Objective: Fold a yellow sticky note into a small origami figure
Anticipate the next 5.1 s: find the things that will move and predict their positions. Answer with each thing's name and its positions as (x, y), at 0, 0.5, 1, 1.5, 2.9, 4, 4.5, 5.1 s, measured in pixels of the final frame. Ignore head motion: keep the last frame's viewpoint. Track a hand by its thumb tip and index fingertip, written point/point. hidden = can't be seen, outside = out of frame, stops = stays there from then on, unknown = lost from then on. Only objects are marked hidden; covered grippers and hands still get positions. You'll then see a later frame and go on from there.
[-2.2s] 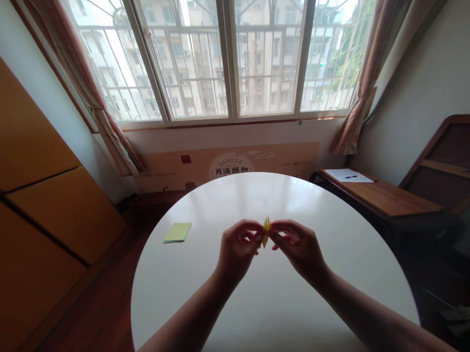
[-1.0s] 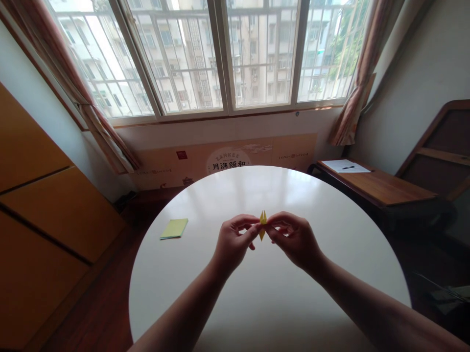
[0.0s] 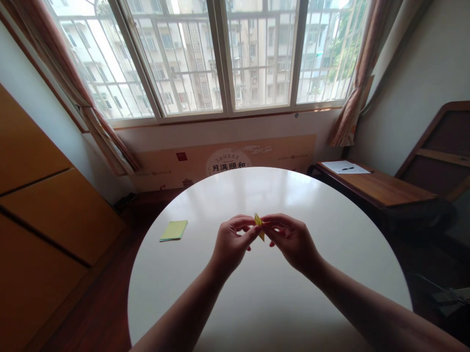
left hand: (262, 227)/(262, 226) (263, 225)/(263, 226) (260, 226)/(256, 216) (259, 229)/(260, 228) (260, 225)/(256, 224) (262, 226)/(254, 227) (261, 226)/(257, 216) (260, 226)/(260, 227)

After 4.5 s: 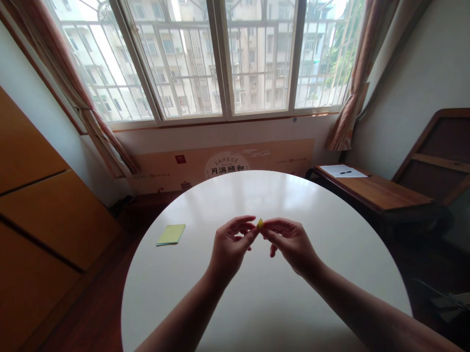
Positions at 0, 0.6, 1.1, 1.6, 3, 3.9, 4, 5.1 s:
left hand: (260, 230)/(257, 221) (259, 230)/(259, 232) (260, 228)/(259, 231) (261, 228)/(260, 229) (256, 236)/(264, 233) (256, 239)/(259, 235) (256, 238)/(252, 235) (259, 235)/(261, 232)
right hand: (261, 232)/(259, 230) (260, 232)/(258, 233) (258, 234)/(256, 233) (262, 228)/(259, 231) (262, 236)/(261, 233) (261, 243)/(263, 238) (262, 243)/(264, 238) (261, 240)/(264, 234)

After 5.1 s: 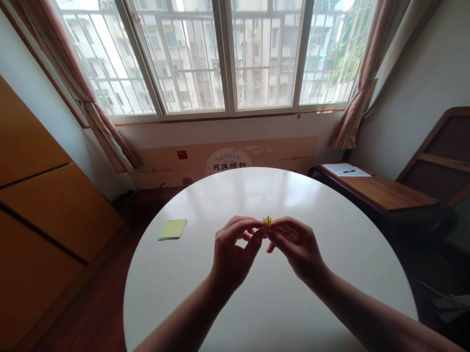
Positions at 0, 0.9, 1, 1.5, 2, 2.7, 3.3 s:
folded yellow origami paper: (267, 224) (260, 230) (260, 230) (259, 231) (258, 230) (264, 227) (262, 229)
left hand: (263, 231)/(265, 229) (260, 226)/(258, 221) (259, 228)/(261, 221) (261, 229)/(260, 225) (260, 227)/(258, 218) (261, 231)/(255, 228) (261, 231)/(260, 222)
right hand: (265, 237)/(268, 231) (261, 240)/(260, 237) (262, 239)/(261, 237) (262, 238)/(261, 237) (261, 239)/(260, 237) (267, 233)/(265, 228) (265, 237)/(265, 233)

